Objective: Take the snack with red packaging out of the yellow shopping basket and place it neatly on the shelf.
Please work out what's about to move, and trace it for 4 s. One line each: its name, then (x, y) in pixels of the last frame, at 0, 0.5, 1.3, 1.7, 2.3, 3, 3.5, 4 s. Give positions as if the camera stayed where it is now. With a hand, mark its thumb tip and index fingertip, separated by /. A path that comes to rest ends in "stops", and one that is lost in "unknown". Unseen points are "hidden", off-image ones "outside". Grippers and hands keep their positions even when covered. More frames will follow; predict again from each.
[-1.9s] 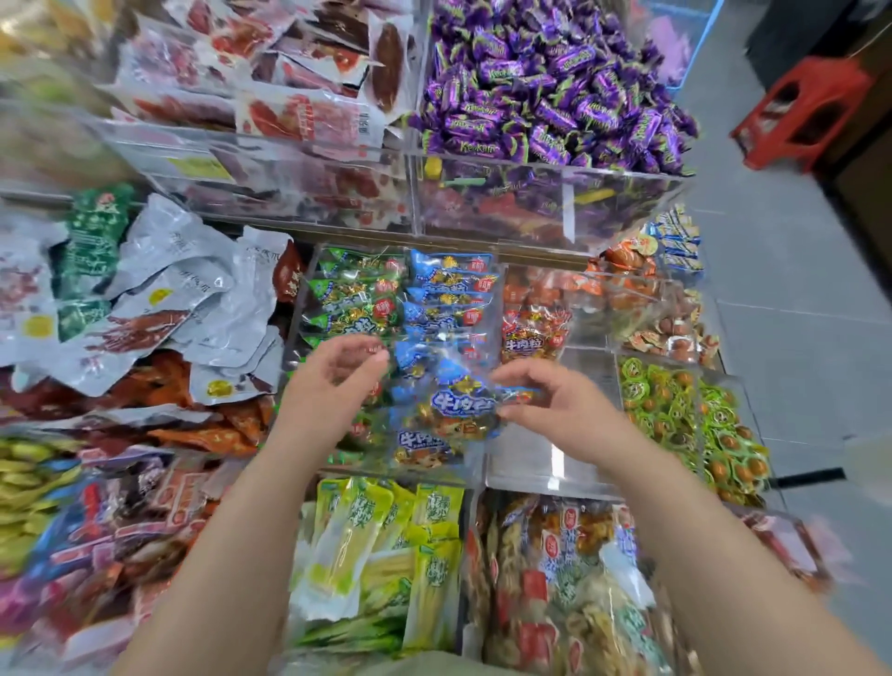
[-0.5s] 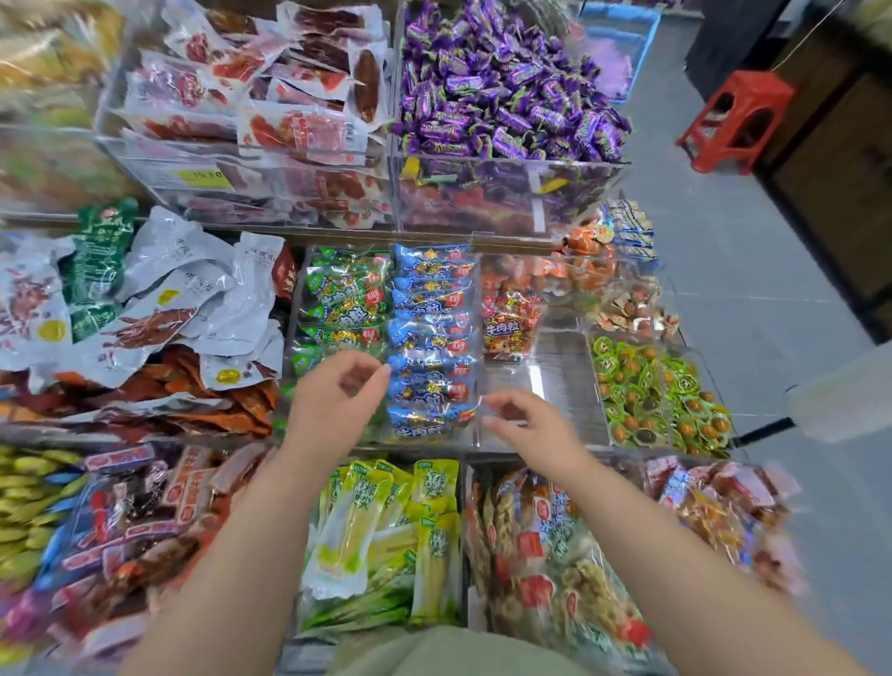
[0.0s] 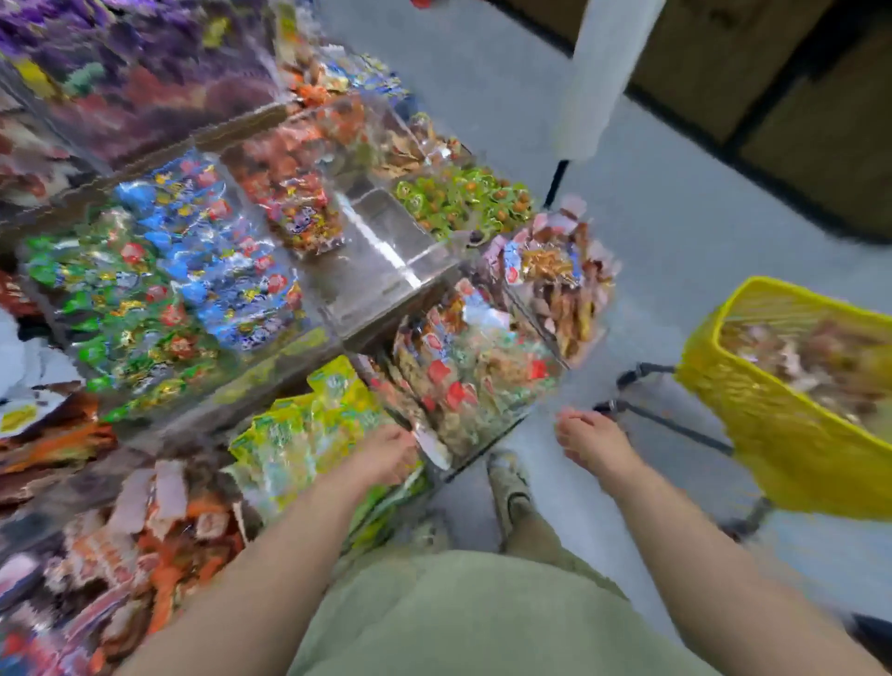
red beef cube snack packet: hidden hidden hidden hidden (824, 368) (833, 332) (767, 342) hidden
red beef cube snack packet: hidden hidden hidden hidden hidden hidden (821, 357) (836, 325)
left hand: (412, 436)/(413, 446) (550, 515)/(556, 526) (715, 376)/(718, 383) (745, 309)/(747, 312) (717, 313)/(709, 321) (830, 321)/(822, 326) (767, 337)/(761, 329) (818, 287)/(821, 314)
right hand: (553, 415)/(548, 415) outside outside outside (831, 371)/(835, 372) (851, 329)/(843, 334) (835, 364)/(838, 368) (850, 334)/(865, 347)

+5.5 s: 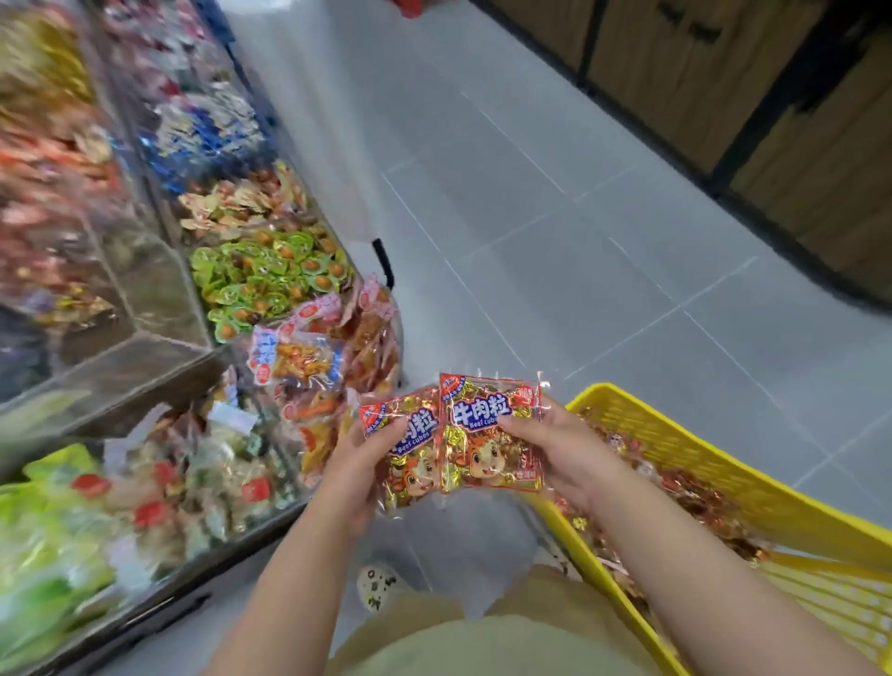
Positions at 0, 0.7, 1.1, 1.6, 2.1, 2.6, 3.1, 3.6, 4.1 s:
red beef cube snack packet: (404, 446) outside outside outside outside outside outside (46, 322) (71, 319)
red beef cube snack packet: (491, 432) (43, 469) outside (21, 307) (76, 303) (66, 310) hidden hidden hidden
left hand: (422, 428)/(407, 415) outside outside outside outside outside outside outside outside
right hand: (500, 430)/(495, 409) (16, 470)/(64, 433) outside/(6, 312) (24, 308)/(34, 287) (80, 318)/(93, 286) (47, 334)/(114, 292) outside (39, 332)/(66, 308) (57, 344)/(105, 303)

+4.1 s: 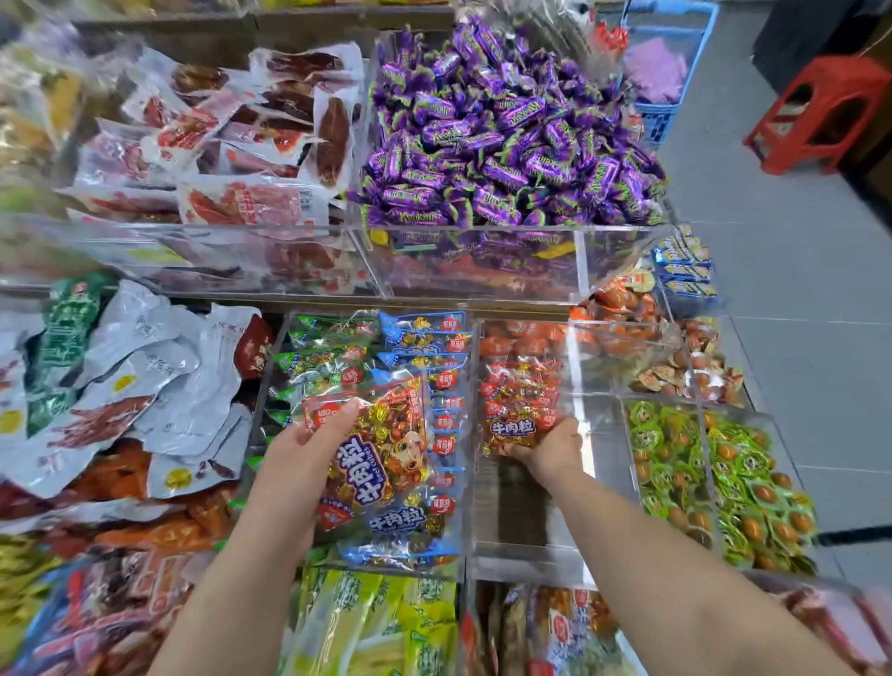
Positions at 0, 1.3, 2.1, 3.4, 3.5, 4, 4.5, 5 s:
red beef cube snack packet: (371, 453) (519, 433) (521, 444) (524, 472) (524, 472) hidden hidden hidden
left hand: (360, 407)/(360, 416) (486, 438)/(443, 363) (485, 439)/(442, 364) outside outside outside outside outside
right hand: (502, 448)/(551, 424) (527, 467)/(554, 461) (511, 479)/(553, 412) outside outside outside outside outside

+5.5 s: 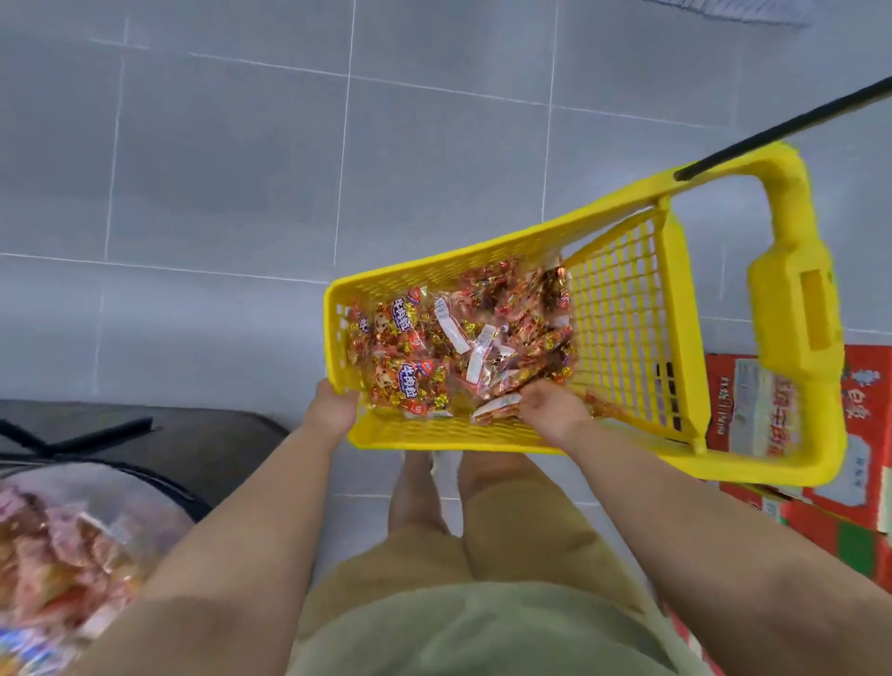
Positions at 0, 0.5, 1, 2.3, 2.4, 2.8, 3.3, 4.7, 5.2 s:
red beef cube snack packet: (400, 319) (400, 319) (400, 319) (400, 319) (400, 319) (404, 309) (400, 313) outside outside
red beef cube snack packet: (505, 401) (496, 394) (465, 352) hidden hidden hidden hidden hidden hidden
red beef cube snack packet: hidden hidden hidden (515, 342) (519, 346) (546, 350) (552, 353) outside outside
left hand: (352, 391)/(337, 391) (353, 380)/(349, 374) (467, 339)/(443, 313) (527, 329)/(469, 306) (528, 332)/(475, 310) (453, 294)/(426, 304) (448, 311)/(426, 324) outside outside
right hand: (529, 408)/(522, 401) (510, 390)/(511, 378) (494, 327)/(490, 331) (541, 309)/(539, 317) (535, 308)/(538, 314) (554, 327)/(548, 325) (552, 334)/(553, 336) outside outside

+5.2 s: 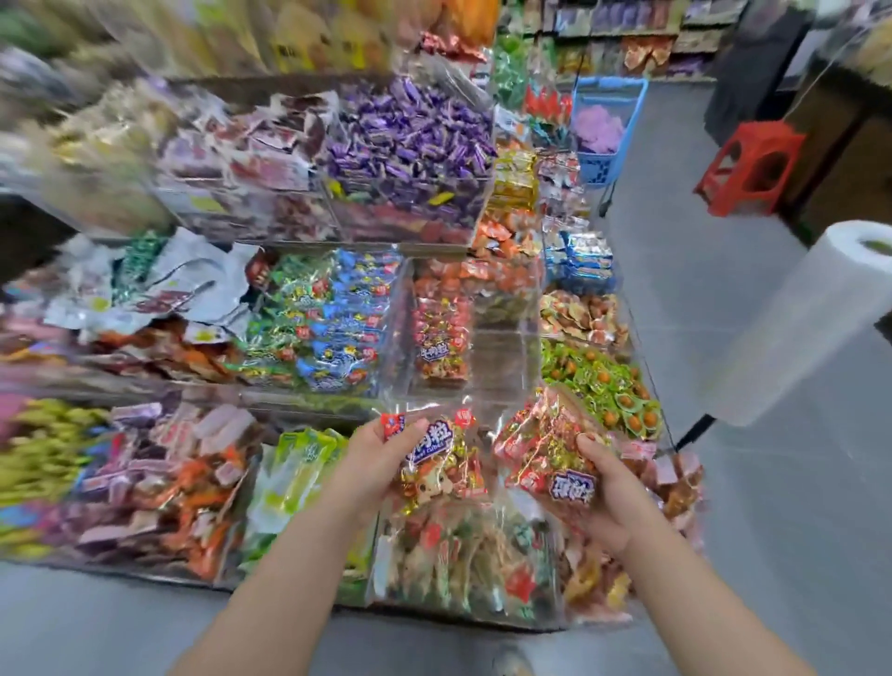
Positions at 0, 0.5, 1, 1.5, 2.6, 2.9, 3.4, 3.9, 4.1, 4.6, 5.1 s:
red beef cube snack packet: (436, 454) (438, 390) (428, 338) (440, 351) (450, 356) (450, 356) hidden hidden hidden hidden hidden
red beef cube snack packet: hidden hidden hidden hidden hidden hidden hidden (441, 320) (420, 333) (455, 344) (440, 376)
red beef cube snack packet: (551, 450) (503, 399) (504, 369) (512, 367) (511, 359) (511, 364) (476, 347) (473, 367) (469, 375) (483, 385) (518, 378)
left hand: (427, 426)/(433, 430) (444, 355)/(450, 367) (432, 324)/(427, 327) (426, 336)/(437, 341) (443, 370)/(461, 312) (438, 365)/(464, 313) (456, 312)/(466, 322) (425, 326)/(422, 321) (427, 296)/(426, 306) (448, 340)/(459, 323) (429, 367)/(456, 360)
right hand: (569, 445)/(544, 440) (512, 390)/(497, 398) (503, 360)/(524, 358) (509, 350)/(550, 344) (503, 343)/(551, 349) (506, 348)/(549, 349) (480, 341)/(493, 342) (477, 350)/(484, 355) (467, 364)/(472, 348) (484, 371)/(495, 369) (520, 363)/(532, 367)

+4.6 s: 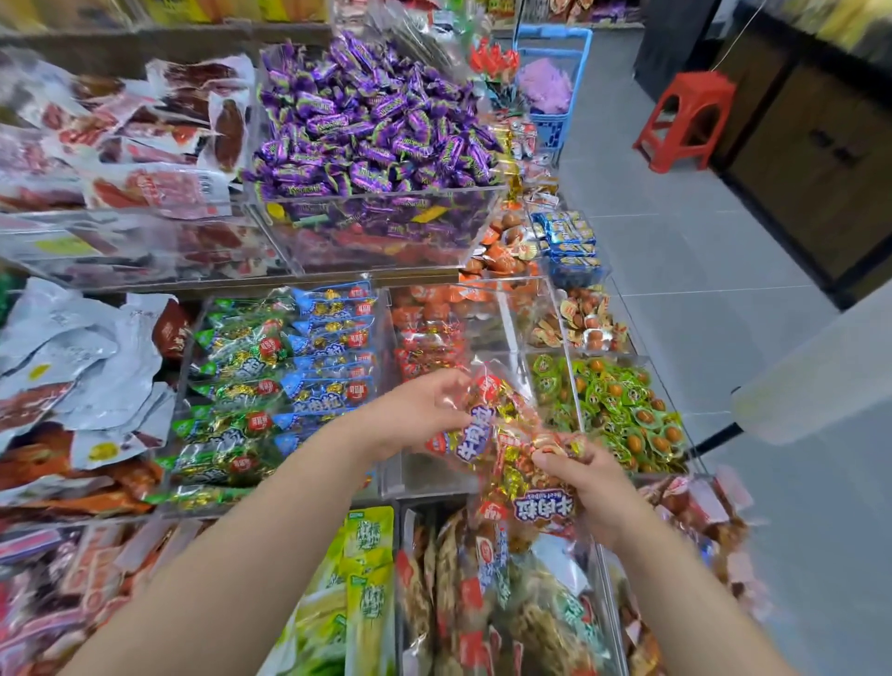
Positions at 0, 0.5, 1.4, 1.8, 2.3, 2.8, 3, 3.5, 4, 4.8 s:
red beef cube snack packet: (478, 417) (446, 434) (455, 431) hidden hidden hidden hidden hidden hidden hidden
red beef cube snack packet: (534, 482) (567, 455) (562, 450) (516, 401) (453, 447) stops
left hand: (469, 416)/(477, 385) (432, 429)/(460, 408) (450, 430)/(450, 360) (507, 401)/(506, 391) (445, 436)/(451, 428) (448, 441)/(479, 409) (445, 440)/(477, 384) (436, 450)/(443, 370) (457, 447)/(446, 366) outside
right hand: (532, 462)/(535, 444) (566, 432)/(574, 427) (570, 424)/(571, 420) (547, 406)/(539, 395) (570, 431)/(578, 413) (565, 426)/(560, 402) (565, 425)/(562, 400) (564, 424)/(561, 400) (556, 424)/(564, 398) outside

